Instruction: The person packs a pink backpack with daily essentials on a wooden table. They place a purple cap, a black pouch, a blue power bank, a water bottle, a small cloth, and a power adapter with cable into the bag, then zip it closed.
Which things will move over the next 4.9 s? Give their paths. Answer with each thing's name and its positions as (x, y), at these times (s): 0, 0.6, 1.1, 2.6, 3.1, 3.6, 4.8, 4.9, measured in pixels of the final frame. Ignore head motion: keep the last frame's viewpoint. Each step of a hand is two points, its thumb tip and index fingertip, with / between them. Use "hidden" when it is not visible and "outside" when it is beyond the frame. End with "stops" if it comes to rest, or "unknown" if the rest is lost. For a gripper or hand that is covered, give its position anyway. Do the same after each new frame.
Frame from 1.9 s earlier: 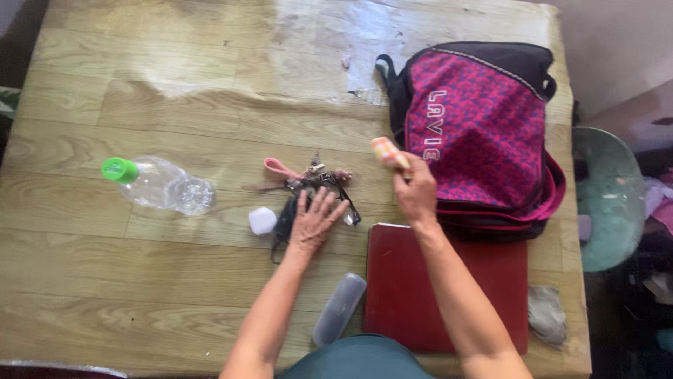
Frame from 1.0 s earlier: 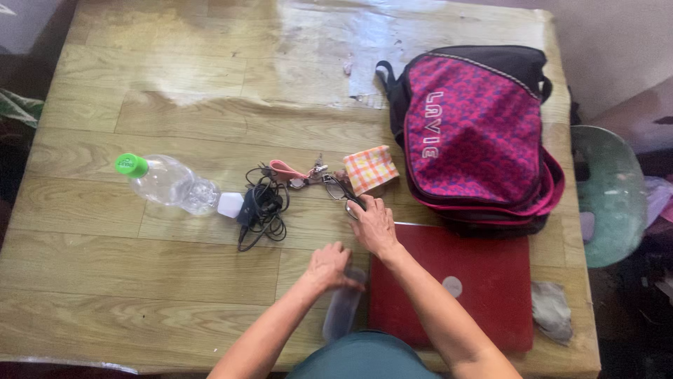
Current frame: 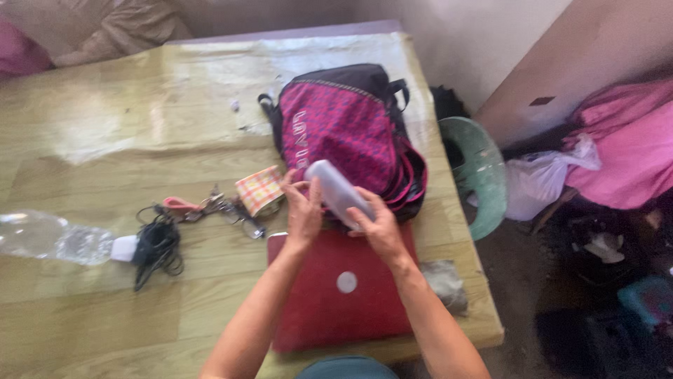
pink and black backpack: (347, 142) (357, 143) (366, 143) (367, 145) (367, 145) (367, 145) (362, 145) (360, 143)
translucent plastic case: (339, 194) (445, 176) (355, 171) hidden hidden hidden hidden hidden
black-framed eyeglasses: (243, 218) (243, 218) (243, 218) (243, 218) (240, 209) (236, 217) (385, 170) (389, 165)
left hand: (318, 183)/(299, 170) (335, 119)/(330, 118) (357, 106)/(351, 100) (282, 248)/(282, 239) (206, 281)/(207, 272) (214, 257)/(215, 246) (341, 119)/(357, 105) (341, 122)/(357, 110)
right hand: (352, 209)/(356, 188) (457, 194)/(453, 177) (361, 174)/(360, 166) (304, 213)/(296, 209) (248, 242)/(252, 211) (249, 224)/(251, 217) (404, 190)/(404, 185) (398, 174)/(397, 172)

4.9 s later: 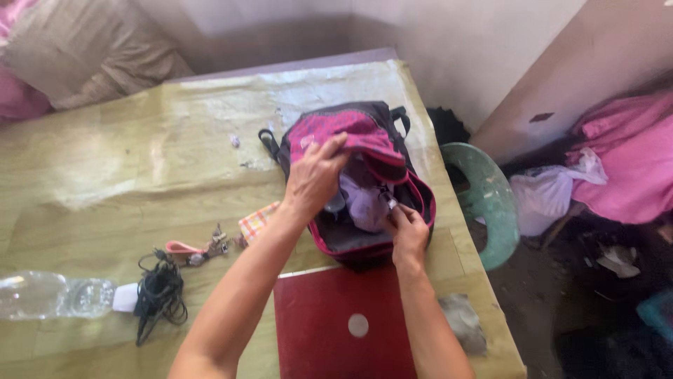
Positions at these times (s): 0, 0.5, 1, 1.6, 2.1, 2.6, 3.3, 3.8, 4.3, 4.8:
pink and black backpack: (355, 177) (348, 175) (343, 176) (341, 177) (341, 177) (341, 177) (341, 177) (341, 177) (341, 177) (354, 172)
keys with pink strap: (200, 247) (200, 247) (200, 247) (200, 247) (186, 242) (188, 244) (211, 264) (270, 278) (409, 257) (442, 224)
left hand: (334, 165)/(350, 151) (334, 176)/(348, 161) (331, 219)/(342, 213) (283, 278)/(290, 267) (193, 312)/(200, 296) (193, 305)/(198, 289) (199, 275)/(205, 267) (262, 282)/(261, 272) (362, 263)/(363, 254) (337, 188)/(342, 174)
right hand: (397, 207)/(395, 204) (408, 193)/(408, 198) (415, 197)/(417, 196) (342, 208)/(340, 203) (205, 255)/(200, 249) (199, 249)/(195, 248) (223, 254)/(215, 240) (261, 306)/(254, 260) (402, 259)/(400, 250) (438, 227)/(436, 224)

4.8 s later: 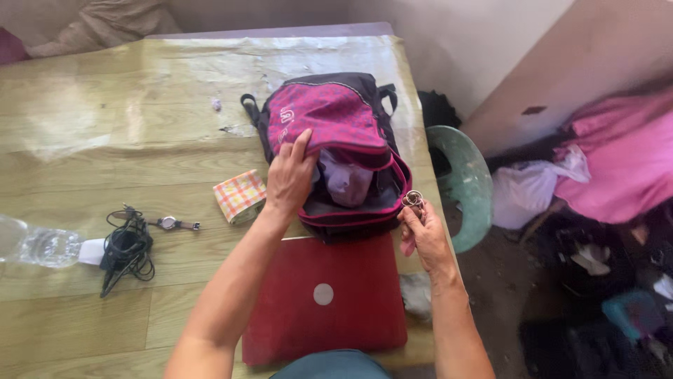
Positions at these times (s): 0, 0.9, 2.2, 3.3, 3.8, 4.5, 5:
keys with pink strap: (412, 208) (323, 197) hidden hidden hidden hidden hidden
wristwatch with thin strap: (168, 223) (168, 223) (176, 220) (238, 228) (355, 217) (322, 203) hidden
left hand: (309, 163)/(315, 150) (312, 175)/(324, 165) (130, 315)/(138, 294) (216, 234)/(225, 224) (323, 229)/(321, 222) (307, 183)/(314, 177) (305, 203)/(314, 194)
right hand: (406, 209)/(405, 207) (320, 206)/(317, 192) (184, 238)/(172, 224) (247, 249)/(239, 229) (358, 235)/(357, 223) (335, 205)/(332, 197) (374, 207)/(366, 200)

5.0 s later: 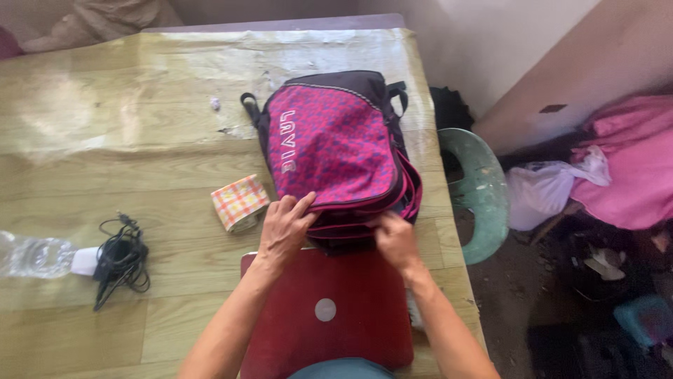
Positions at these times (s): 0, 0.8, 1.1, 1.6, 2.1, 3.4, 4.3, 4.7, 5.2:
pink and black backpack: (336, 156) (336, 160) (340, 165) (341, 169) (344, 173) (344, 184) (362, 184) (359, 191) (348, 170)
left hand: (306, 223)/(315, 213) (331, 220)/(338, 213) (376, 197)/(380, 177) (409, 228)/(414, 214) (404, 235)/(404, 226) (291, 252)/(288, 250) (316, 249)/(310, 246) (292, 206)/(286, 204) (240, 205)/(214, 202)
right hand: (381, 225)/(371, 218) (408, 155)/(404, 156) (423, 183)/(414, 179) (415, 223)/(418, 222) (401, 209)/(398, 217) (330, 252)/(325, 249) (344, 256)/(345, 253) (356, 276)/(357, 261) (336, 225)/(314, 201)

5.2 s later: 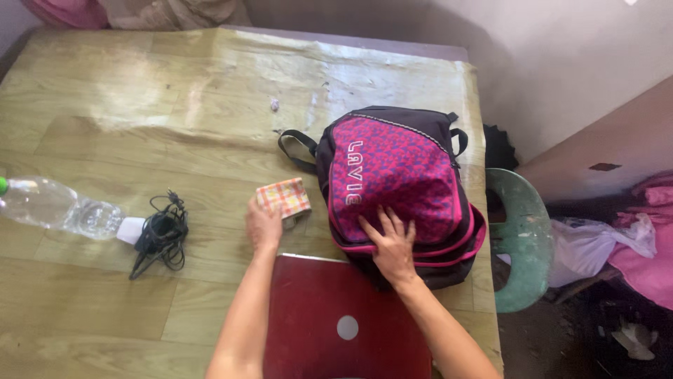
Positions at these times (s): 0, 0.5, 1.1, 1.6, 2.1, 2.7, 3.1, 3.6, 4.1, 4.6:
pink and black backpack: (400, 193) (401, 193) (401, 193) (401, 193) (401, 193) (401, 193) (389, 193) (405, 194) (407, 194) (428, 191)
orange checkered cloth: (284, 200) (291, 191) (405, 255) (402, 288) (418, 289) (474, 232) (505, 219) (528, 216) (538, 207) (461, 183)
left hand: (281, 207)/(257, 199) (285, 211)/(279, 213) (377, 265)/(354, 220) (383, 245)/(400, 247) (381, 253)/(403, 254) (435, 204)/(435, 196) (450, 162)/(449, 160) (452, 232)/(454, 224) (443, 204)/(431, 207) (465, 202)/(453, 206)
right hand: (377, 244)/(360, 217) (359, 234)/(356, 212) (424, 240)/(427, 232) (386, 340)/(382, 328) (406, 253)/(415, 244) (481, 212)/(488, 192) (514, 210)/(524, 197) (539, 210)/(555, 197) (539, 203)/(543, 193) (437, 187)/(432, 183)

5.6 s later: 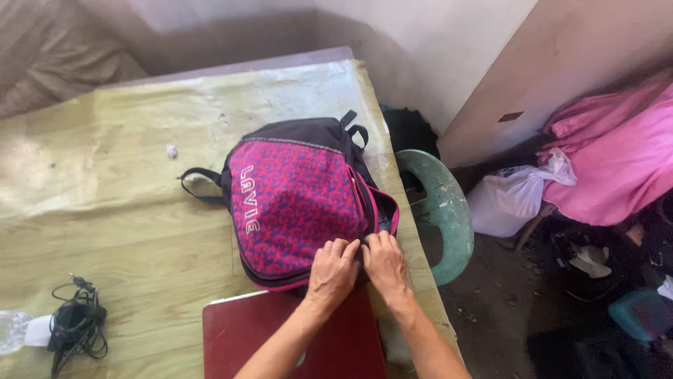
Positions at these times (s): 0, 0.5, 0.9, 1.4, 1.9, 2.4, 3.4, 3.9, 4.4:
pink and black backpack: (305, 205) (304, 203) (309, 207) (308, 202) (316, 182) stops
black power adapter with cable: (76, 325) (76, 325) (76, 325) (76, 325) (76, 325) (80, 313) (201, 326) (263, 320) (322, 318)
left hand: (357, 261)/(357, 239) (359, 250)/(354, 249) (353, 260)/(353, 254) (262, 314)/(257, 294) (153, 361)/(148, 343) (94, 349)/(75, 338) (143, 373)/(146, 363) (227, 342)/(228, 332) (314, 327)/(297, 318)
right hand: (362, 245)/(367, 239) (374, 182)/(374, 181) (360, 162)/(359, 159) (289, 298)/(279, 264) (315, 248)/(304, 214) (189, 325)/(187, 300) (209, 329)/(216, 313) (260, 341)/(259, 320) (338, 314)/(317, 303)

